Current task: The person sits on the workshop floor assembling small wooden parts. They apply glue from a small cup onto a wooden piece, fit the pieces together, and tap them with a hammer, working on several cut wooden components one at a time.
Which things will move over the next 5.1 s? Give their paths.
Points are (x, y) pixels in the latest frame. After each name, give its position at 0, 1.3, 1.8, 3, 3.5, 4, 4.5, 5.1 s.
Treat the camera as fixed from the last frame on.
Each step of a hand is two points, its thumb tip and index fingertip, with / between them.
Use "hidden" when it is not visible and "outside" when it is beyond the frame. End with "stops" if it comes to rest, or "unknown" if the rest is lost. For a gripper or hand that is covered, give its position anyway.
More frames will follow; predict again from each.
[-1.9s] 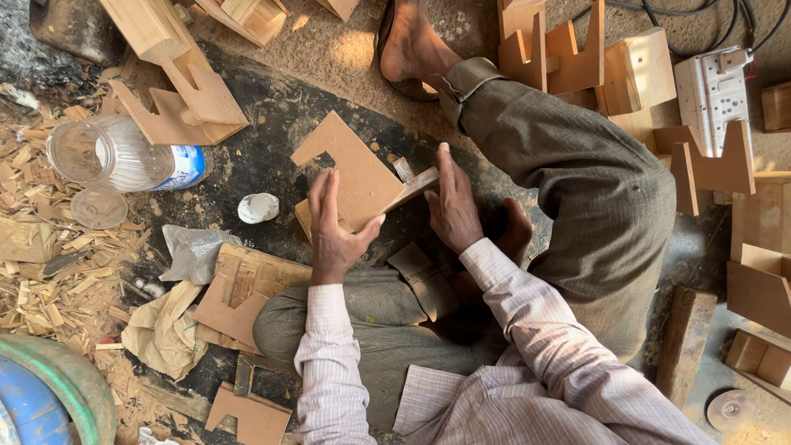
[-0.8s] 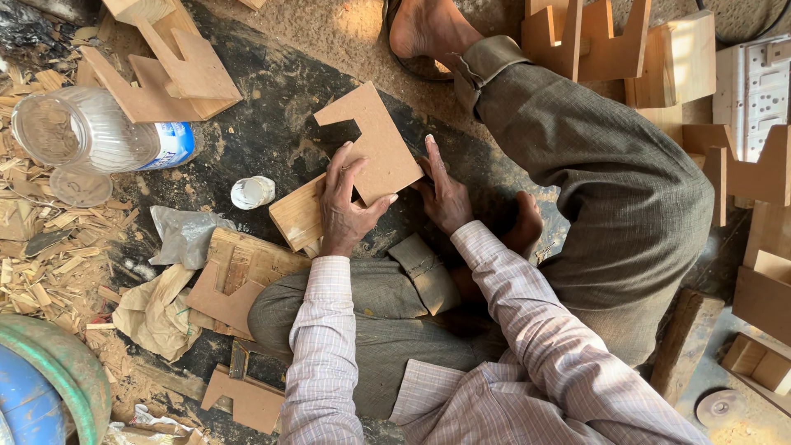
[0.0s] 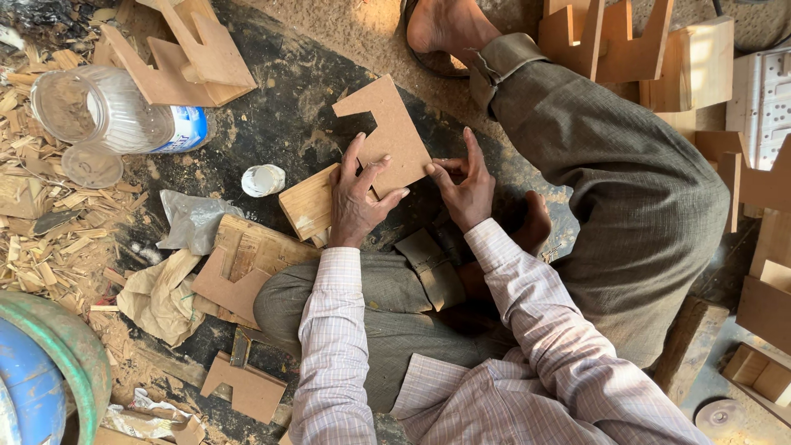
notched MDF side panel: (389, 136) (385, 155) (379, 157) (364, 162) (350, 157) (338, 162) (334, 166) (325, 175)
notched MDF offcut: (229, 288) (229, 288) (229, 288) (229, 288) (229, 288) (213, 287) (226, 311) (204, 327)
left hand: (404, 196)/(390, 161) (388, 215)/(384, 175) (383, 216)/(381, 177) (207, 313)/(195, 312) (238, 320)/(230, 327) (233, 291)/(217, 307) (233, 322)/(228, 328) (200, 217)/(202, 215)
right hand: (429, 165)/(469, 125) (419, 182)/(451, 147) (414, 184)/(445, 147) (394, 187)/(419, 152) (378, 184)/(403, 146) (366, 187)/(389, 151) (358, 188)/(383, 155) (349, 194)/(373, 161)

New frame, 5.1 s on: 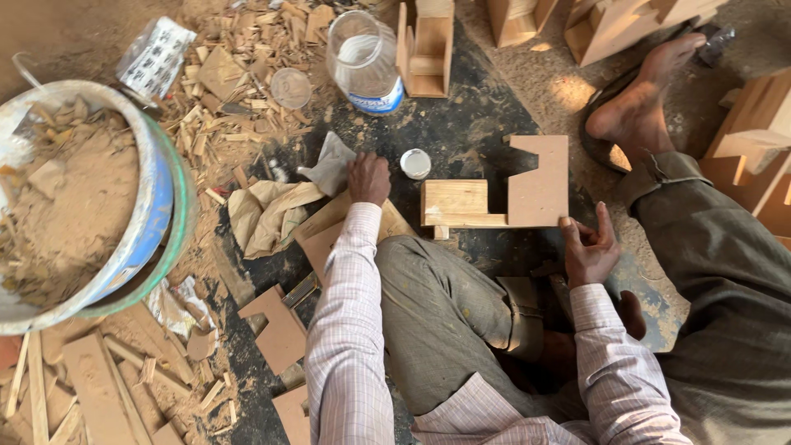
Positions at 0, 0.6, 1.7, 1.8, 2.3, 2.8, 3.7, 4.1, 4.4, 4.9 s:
wooden-handled hammer: (559, 287) hidden hidden hidden hidden hidden (570, 297) (615, 279) (600, 258) (599, 257)
left hand: (385, 162)/(386, 162) (398, 160)/(399, 144) (540, 228)/(550, 229) (541, 228)/(549, 228) (547, 229)/(554, 231) (550, 230)/(555, 232) (549, 231)/(552, 233) (552, 232)/(554, 220) stops
right hand: (563, 213)/(602, 194) (566, 226)/(606, 207) (563, 224)/(607, 206) (563, 224)/(606, 204) (562, 223)/(606, 204) (561, 225)/(604, 206) (556, 312)/(609, 272) (594, 309)/(631, 280) (583, 294)/(626, 263) (584, 290)/(621, 259)

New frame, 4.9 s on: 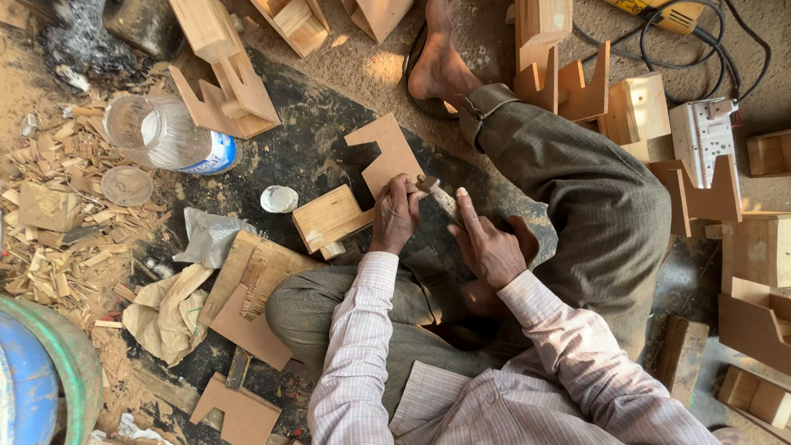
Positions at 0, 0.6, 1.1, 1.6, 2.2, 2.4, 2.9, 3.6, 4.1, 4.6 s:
wooden-handled hammer: (442, 199) (441, 199) (449, 193) (440, 193) (437, 150) (439, 152) (439, 163) (442, 164) (442, 157) (419, 167)
left hand: (415, 189)/(407, 179) (417, 188)/(412, 181) (418, 187)/(410, 180) (418, 189)/(408, 176) (412, 204)/(390, 154) (412, 205)/(399, 163) (410, 209)/(401, 174) stops
right hand: (454, 230)/(463, 191) (454, 232)/(462, 192) (459, 223)/(471, 187) (454, 226)/(460, 188) (426, 181)/(448, 143) (428, 184)/(452, 142) (425, 196)/(451, 147) (429, 192)/(454, 147) (428, 186)/(450, 150) (416, 197)/(437, 140)

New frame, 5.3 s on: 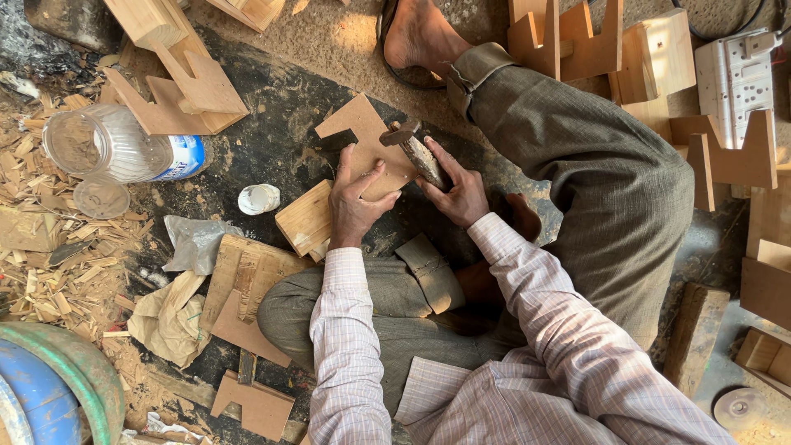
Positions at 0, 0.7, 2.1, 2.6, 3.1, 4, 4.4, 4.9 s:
wooden-handled hammer: (417, 152) (440, 180) (427, 183) (441, 194) (424, 179) (429, 180) (436, 180) (439, 171)
left hand: (397, 198)/(383, 164) (399, 193)/(384, 162) (399, 189)/(383, 156) (399, 191)/(382, 159) (397, 191)/(380, 159) (395, 190)/(380, 160) (410, 196)/(384, 157) (391, 186)/(362, 142)
right hand: (413, 181)/(425, 129) (455, 217)/(471, 174) (449, 218)/(455, 181) (452, 225)/(466, 188) (447, 218)/(453, 175) (449, 216)/(452, 178) (453, 214)/(459, 173) (451, 211)/(464, 166)

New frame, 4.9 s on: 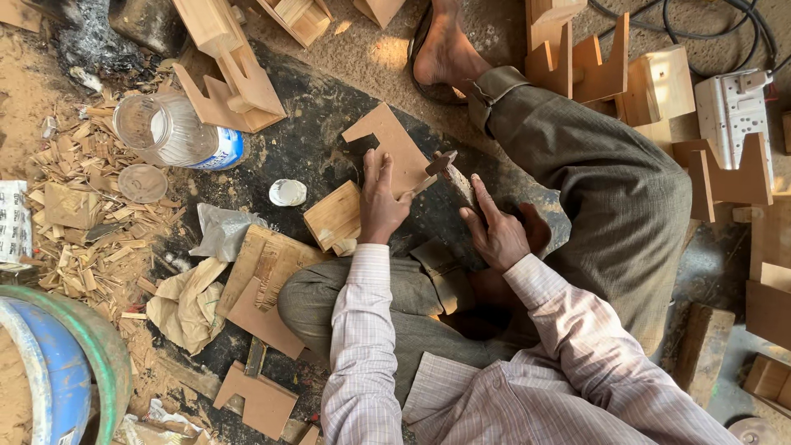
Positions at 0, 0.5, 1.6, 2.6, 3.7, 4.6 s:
wooden-handled hammer: (455, 178) (455, 177) (444, 173) (441, 166) (444, 164) (465, 154)
left hand: (409, 193)/(387, 151) (364, 187)/(343, 157) (254, 217)/(236, 208) (228, 199)/(228, 199) (273, 187)/(271, 192) (384, 168)/(386, 160)
right hand: (464, 214)/(477, 175) (465, 213)/(481, 174) (452, 207)/(476, 159) (452, 201)/(476, 151) (456, 200)/(478, 152) (472, 192)/(496, 150)

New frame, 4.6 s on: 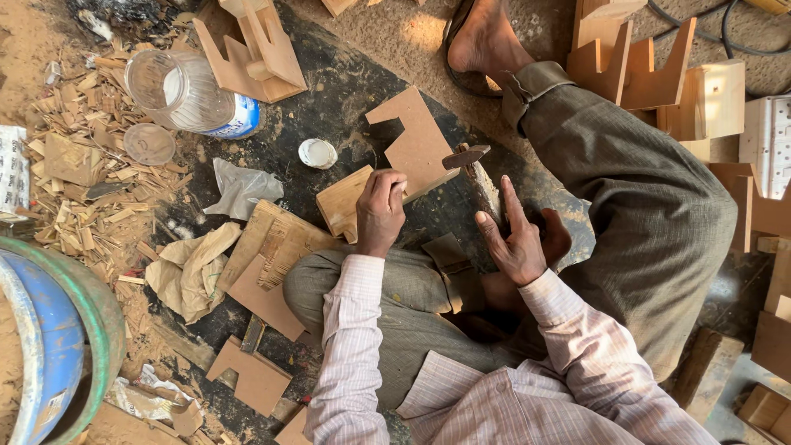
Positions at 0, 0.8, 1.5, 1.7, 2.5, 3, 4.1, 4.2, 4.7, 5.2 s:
wooden-handled hammer: (478, 178) (478, 180) (478, 183) (477, 183) (454, 195) (449, 196) (454, 196) (454, 195) (470, 184) (471, 185)
left hand: (398, 182)/(400, 175) (410, 187)/(414, 189) (413, 187)/(416, 190) (415, 188)/(418, 189) (421, 189)/(411, 180) (423, 188)/(412, 179) (430, 190)/(413, 171) (431, 193)/(413, 172) (427, 193)/(399, 151) (420, 194)/(390, 137)
right hand: (480, 217)/(508, 178) (482, 218)/(506, 181) (486, 219)/(501, 188) (485, 221)/(500, 190) (473, 229)/(483, 190) (471, 233)/(477, 194) (472, 232)/(481, 192) (474, 233)/(480, 193) (484, 222)/(497, 185) (484, 223)/(497, 185)

